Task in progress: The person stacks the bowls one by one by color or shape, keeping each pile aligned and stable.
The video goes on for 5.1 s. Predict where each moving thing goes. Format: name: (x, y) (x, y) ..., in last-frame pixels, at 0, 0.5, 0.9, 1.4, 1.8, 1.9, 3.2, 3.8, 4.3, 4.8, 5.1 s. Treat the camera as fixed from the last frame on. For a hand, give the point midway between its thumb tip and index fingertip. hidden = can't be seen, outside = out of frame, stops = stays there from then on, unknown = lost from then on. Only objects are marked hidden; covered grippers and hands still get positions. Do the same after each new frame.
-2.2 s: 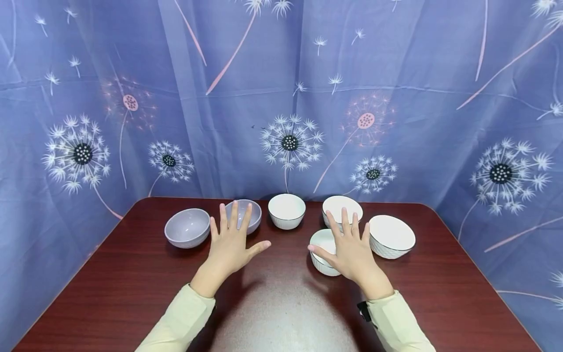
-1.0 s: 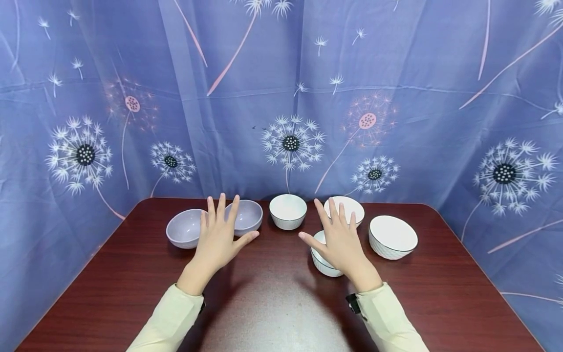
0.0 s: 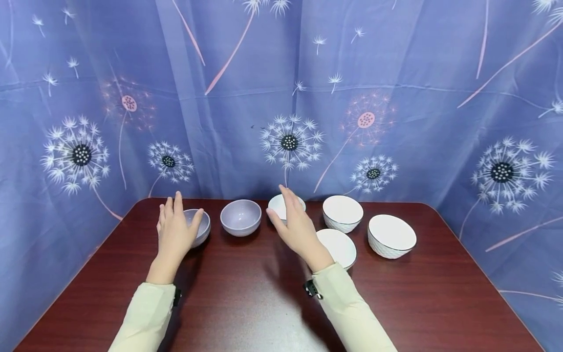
purple bowl: (241, 217) (241, 217) (241, 217) (241, 217) (241, 217) (242, 216) (241, 218) (239, 220) (238, 223) (242, 227) (245, 230)
left hand: (192, 202) (175, 210) (172, 213) (170, 218) (173, 227) stops
right hand: (277, 198) (263, 202) (260, 207) (259, 212) (258, 214) (258, 214) (259, 214) (259, 214) (258, 217) (263, 220) (266, 223)

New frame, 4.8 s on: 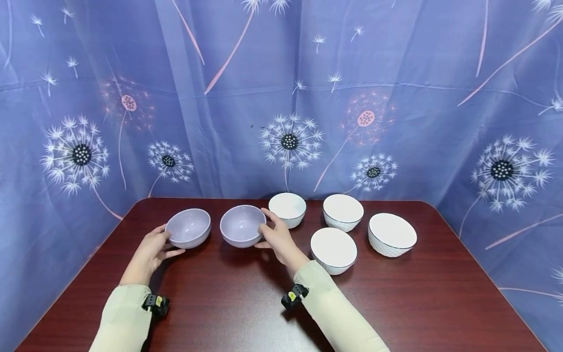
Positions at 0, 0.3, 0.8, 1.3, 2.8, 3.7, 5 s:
purple bowl: (188, 228) (188, 228) (188, 228) (189, 228) (189, 228) (202, 219) (235, 215)
purple bowl: (243, 226) (246, 229) (251, 239) (254, 243) stops
left hand: (172, 229) (172, 229) (172, 229) (172, 229) (172, 230) (186, 220) (220, 214)
right hand: (263, 219) (266, 222) (271, 231) (274, 235) (274, 237) (269, 238) (268, 240)

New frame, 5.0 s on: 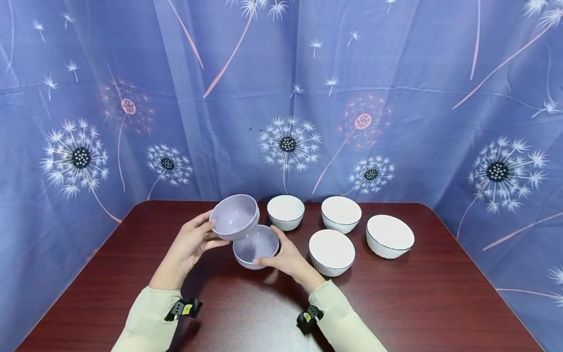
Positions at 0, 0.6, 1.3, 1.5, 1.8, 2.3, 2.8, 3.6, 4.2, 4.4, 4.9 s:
purple bowl: (234, 217) (248, 225) (255, 233) (256, 234) (257, 234) (259, 235) (258, 235) stops
purple bowl: (256, 247) (257, 254) (256, 262) (256, 262) (255, 263) (254, 264) stops
left hand: (219, 216) (231, 221) (238, 225) (238, 226) (239, 226) (239, 227) (239, 229) (237, 232) stops

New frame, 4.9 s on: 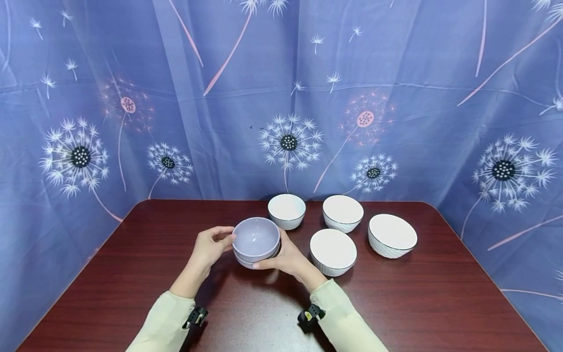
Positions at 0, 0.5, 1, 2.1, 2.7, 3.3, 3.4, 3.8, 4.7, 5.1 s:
left hand: (237, 234) (237, 232) (238, 229) (256, 214) (272, 205) (277, 192) (276, 191) (268, 186) (259, 192) (263, 196)
right hand: (265, 244) (266, 244) (268, 243) (292, 226) (318, 218) (335, 217) (337, 219) (344, 223) (352, 235) (353, 241)

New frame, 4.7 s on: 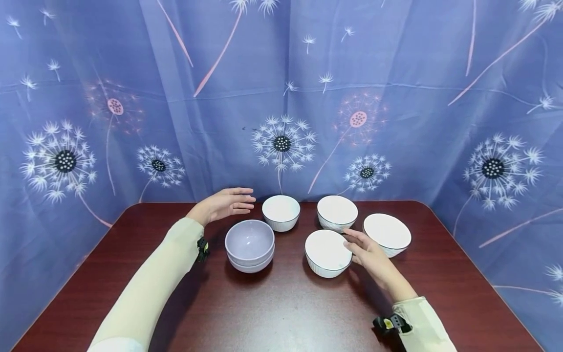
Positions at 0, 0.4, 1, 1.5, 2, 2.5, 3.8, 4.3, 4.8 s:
white bowl with dark rim: (328, 253) (328, 253) (327, 253) (328, 253) (328, 253) (326, 250) (308, 249) stops
left hand: (253, 194) (257, 198) (266, 206) stops
right hand: (347, 236) (348, 241) (347, 243) (348, 243) (347, 244) (345, 240) (328, 238) (328, 238) (322, 241)

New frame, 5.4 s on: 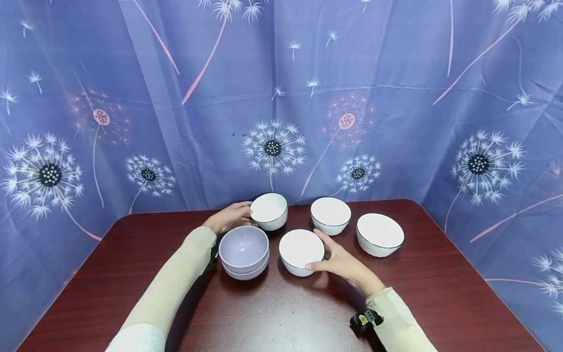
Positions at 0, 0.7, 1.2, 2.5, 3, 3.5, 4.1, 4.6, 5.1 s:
white bowl with dark rim: (269, 211) (260, 202) (261, 199) (282, 211) (292, 221) (297, 229) (302, 236) (303, 243) (303, 244)
white bowl with dark rim: (302, 252) (302, 252) (301, 253) (301, 252) (302, 256) (301, 263) (299, 268) stops
left hand: (257, 210) (248, 203) (250, 201) (268, 209) (277, 215) (283, 220) (287, 224) (290, 229) (288, 230)

